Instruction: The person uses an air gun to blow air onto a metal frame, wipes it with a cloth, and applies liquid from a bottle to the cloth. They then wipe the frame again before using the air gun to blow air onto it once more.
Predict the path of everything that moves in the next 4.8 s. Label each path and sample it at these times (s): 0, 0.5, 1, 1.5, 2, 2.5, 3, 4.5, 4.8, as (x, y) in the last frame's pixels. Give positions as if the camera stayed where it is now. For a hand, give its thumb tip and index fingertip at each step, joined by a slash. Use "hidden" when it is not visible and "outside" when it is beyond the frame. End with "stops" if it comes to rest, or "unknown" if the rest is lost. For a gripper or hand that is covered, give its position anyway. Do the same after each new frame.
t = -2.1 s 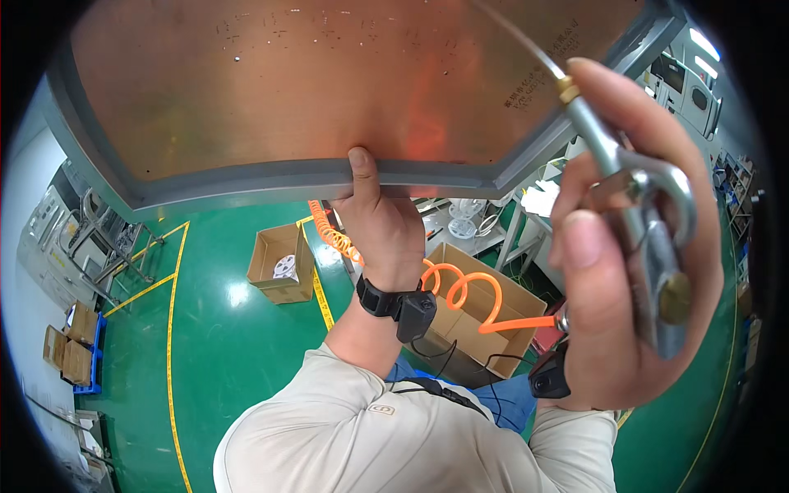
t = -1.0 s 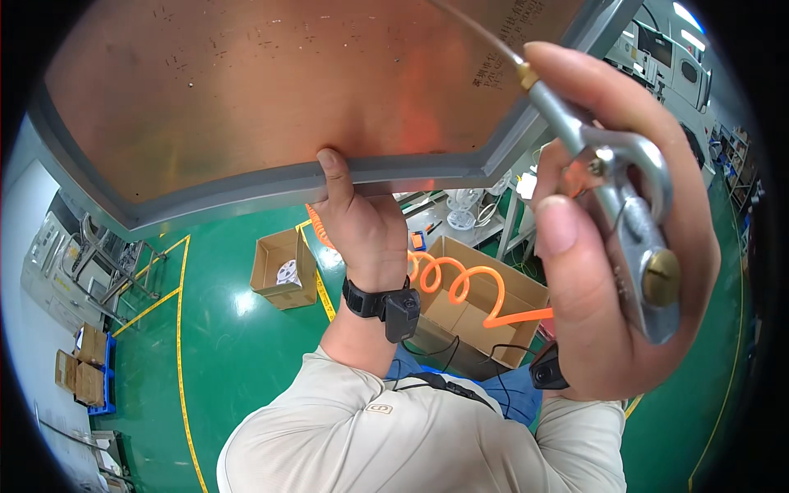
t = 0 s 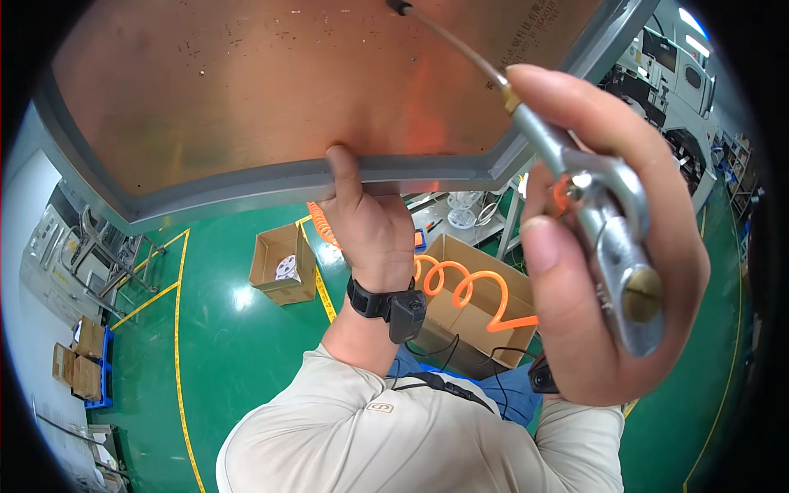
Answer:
copper-colored stencil in metal frame: (320, 76) (325, 75) (323, 80) (322, 81) (311, 78) (304, 77) (304, 74) (311, 71) (322, 70)
metal air gun with orange coiled hose: (592, 203) (603, 193) (591, 194) (609, 204) (599, 171) (603, 180) (622, 169) (613, 155) (640, 163)
left hand: (330, 153)/(342, 131) (338, 149)/(352, 130) (328, 152)/(341, 133) (327, 156)/(336, 135) (322, 149)/(325, 128) (317, 152)/(334, 134) (318, 152)/(334, 137) (314, 161)/(336, 134) (322, 160)/(344, 140)
right hand: (538, 213)/(567, 79) (540, 215)/(564, 86) (535, 198)/(562, 72) (560, 221)/(574, 99) (548, 192)/(559, 85) (555, 197)/(560, 82) (564, 198)/(575, 70) (533, 177)/(564, 19) (529, 200)/(578, 18)

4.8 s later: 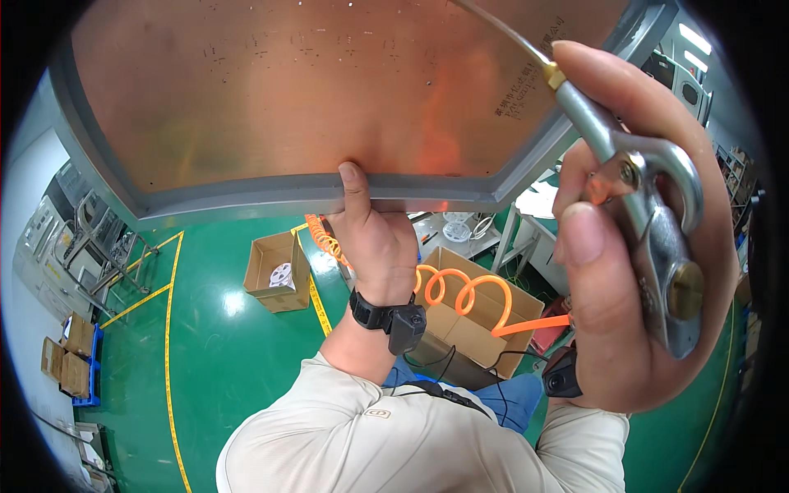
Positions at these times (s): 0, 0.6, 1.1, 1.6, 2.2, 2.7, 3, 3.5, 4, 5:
copper-colored stencil in metal frame: (345, 80) (349, 86) (348, 84) (348, 83) (352, 84) (348, 83) (348, 83) (351, 82) (350, 83) (380, 42)
metal air gun with orange coiled hose: (636, 185) (638, 187) (639, 193) (630, 199) (633, 206) (631, 198) (646, 202) (634, 211) (639, 208) (680, 226)
left hand: (340, 167)/(360, 150) (343, 171)/(352, 151) (344, 170)/(357, 150) (338, 165)/(359, 151) (338, 166)/(366, 153) (337, 166)/(360, 149) (337, 165)/(361, 161) (336, 164)/(361, 161) (336, 164)/(362, 154) (289, 105)/(284, 103)
right hand: (564, 209)/(597, 66) (575, 194)/(602, 76) (590, 206)/(610, 80) (581, 216)/(604, 79) (564, 231)/(603, 88) (559, 218)/(596, 84) (574, 217)/(602, 83) (575, 238)/(614, 93) (577, 232)/(607, 94) (642, 247)/(657, 104)

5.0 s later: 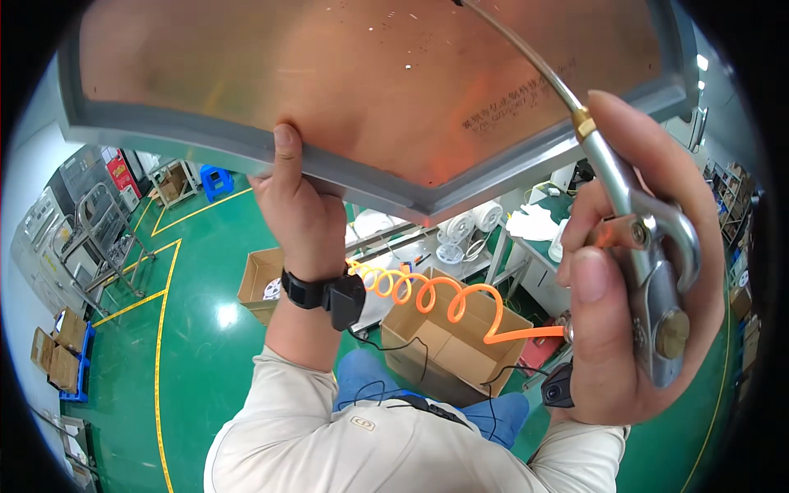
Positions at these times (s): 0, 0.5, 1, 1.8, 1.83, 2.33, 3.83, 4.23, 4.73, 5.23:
copper-colored stencil in metal frame: (370, 68) (467, 48) (578, 73) (599, 85) (597, 83) (584, 82) (480, 53) (440, 56) (430, 59) (422, 75)
metal air gun with orange coiled hose: (635, 234) (683, 251) (702, 276) (715, 251) (715, 249) (706, 245) (611, 270) (608, 259) (621, 262) (580, 255)
left hand: (284, 126)/(280, 123) (294, 50)/(284, 50) outside (389, 33)/(389, 6) (389, 33)/(389, 6) (394, 40)/(396, 9) (337, 103)/(320, 95) (338, 129)/(327, 125) (336, 142)/(328, 144) (342, 158)/(333, 160)
right hand: (580, 254)/(618, 118) (659, 257)/(675, 153) (678, 270)/(704, 206) (687, 243)/(718, 185) (687, 242)/(718, 182) (676, 238)/(709, 173) (581, 283)/(616, 202) (581, 275)/(606, 186) (576, 275)/(605, 190) (556, 269)/(569, 185)

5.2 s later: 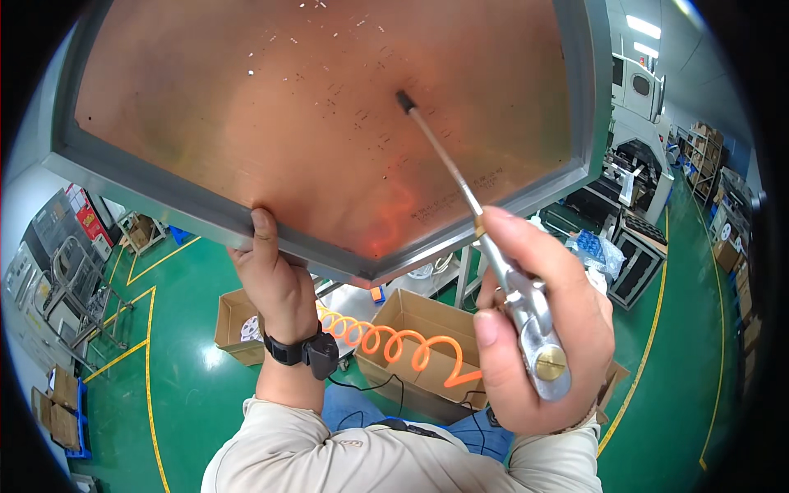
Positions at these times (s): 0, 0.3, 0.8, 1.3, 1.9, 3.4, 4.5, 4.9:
copper-colored stencil in metal frame: (333, 99) (353, 148) (396, 292) (410, 349) (439, 353) stops
metal air gun with orange coiled hose: (518, 299) (470, 301) (500, 374) (496, 410) (495, 408) (349, 356) (350, 368) (356, 364)
crumpled white cloth: (597, 281) (597, 281) (597, 281) (597, 281) (597, 281) (597, 281) (606, 290) (612, 313)
left hand: (258, 207)/(254, 208) (277, 241)/(274, 235) (337, 318)/(334, 314) (371, 362)/(363, 359) (405, 367)/(396, 366) (355, 361)/(344, 365) (355, 373)/(351, 372) (351, 376)/(345, 359)
right hand: (489, 317)/(495, 214) (459, 318)/(452, 248) (489, 382)/(505, 346) (493, 411)/(494, 400) (489, 411)/(493, 401) (468, 382)/(471, 378) (617, 301)/(621, 299) (631, 318)/(630, 312)

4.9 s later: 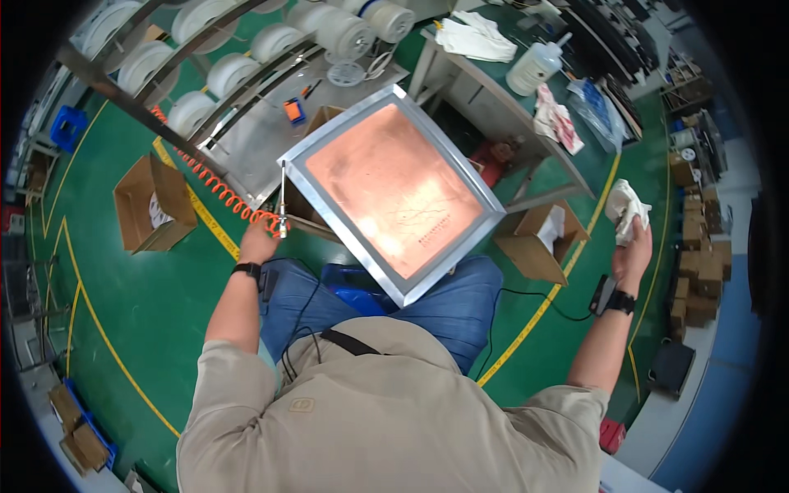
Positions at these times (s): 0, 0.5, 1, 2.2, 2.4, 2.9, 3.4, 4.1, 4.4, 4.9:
crumpled white cloth: (626, 210) (482, 249) (483, 260) (463, 252) (460, 251) (502, 235) (517, 235) (468, 222) (435, 235) (444, 241)
plastic squeeze bottle: (535, 68) (535, 68) (535, 68) (535, 68) (535, 68) (535, 68) (526, 61) (370, 248) (350, 272) (353, 276)
left hand: (279, 238)/(267, 217) (423, 235)/(420, 192) (467, 261)/(457, 230) (448, 252)/(450, 222) (449, 257)/(449, 223) (479, 251)/(500, 211) (540, 74)/(512, 41) (380, 278)/(370, 223) (360, 296)/(349, 249) (361, 300)/(355, 256)
right hand: (635, 217)/(633, 207) (512, 240)/(492, 228) (490, 245)/(468, 232) (455, 254)/(445, 236) (455, 254)/(449, 229) (486, 231)/(480, 219) (504, 238)/(499, 224) (470, 214)/(455, 205) (442, 223)/(428, 213) (448, 228)/(432, 219)

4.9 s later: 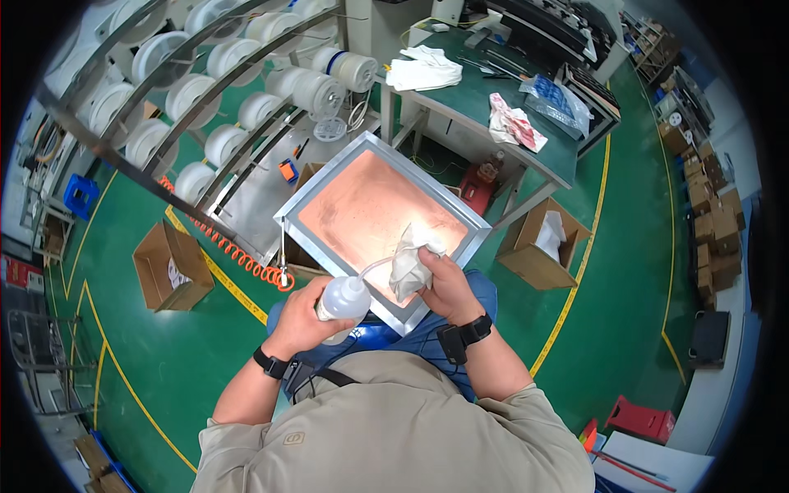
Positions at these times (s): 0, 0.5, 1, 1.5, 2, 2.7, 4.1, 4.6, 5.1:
copper-colored stencil in metal frame: (381, 224) (381, 224) (381, 224) (381, 224) (376, 229) (374, 229) (380, 230) (369, 216) (310, 200)
crumpled white cloth: (414, 259) (438, 258) (455, 256) (387, 265) (402, 245) (344, 243) (451, 232) (458, 240) (434, 273)
plastic squeeze bottle: (341, 304) (425, 110) (468, 97) (470, 81) stops
left hand: (351, 325)/(341, 287) (437, 126)/(414, 92) (469, 91)/(443, 61) (335, 275)/(310, 274) (342, 282)/(317, 271) (344, 279)/(327, 264) (342, 267)/(334, 264) (331, 223)/(317, 208) (288, 154)/(271, 127)
right hand: (422, 249)/(408, 244) (444, 250)/(433, 243) (454, 251)/(448, 244) (399, 264)/(392, 255) (413, 241)/(405, 237) (357, 239)/(354, 235) (451, 236)/(450, 228) (452, 238)/(451, 229) (429, 268)/(426, 258)

